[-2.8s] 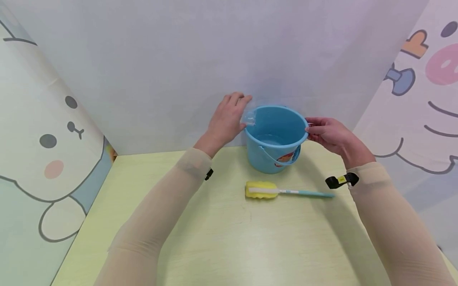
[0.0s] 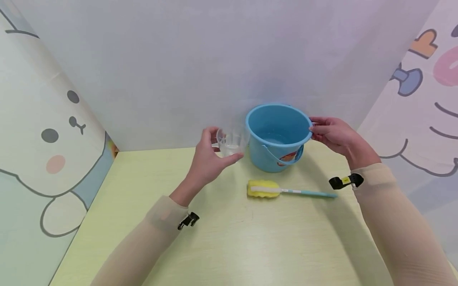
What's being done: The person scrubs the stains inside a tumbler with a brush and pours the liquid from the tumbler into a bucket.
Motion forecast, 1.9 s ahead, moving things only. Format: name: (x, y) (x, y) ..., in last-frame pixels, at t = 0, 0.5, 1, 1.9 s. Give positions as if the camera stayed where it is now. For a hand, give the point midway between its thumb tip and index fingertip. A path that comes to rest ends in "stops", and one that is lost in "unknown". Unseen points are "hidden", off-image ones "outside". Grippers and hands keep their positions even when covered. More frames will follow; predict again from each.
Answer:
clear plastic tumbler: (232, 143) (228, 161) (231, 178) (236, 192)
left hand: (231, 141) (230, 161) (234, 180) (238, 196)

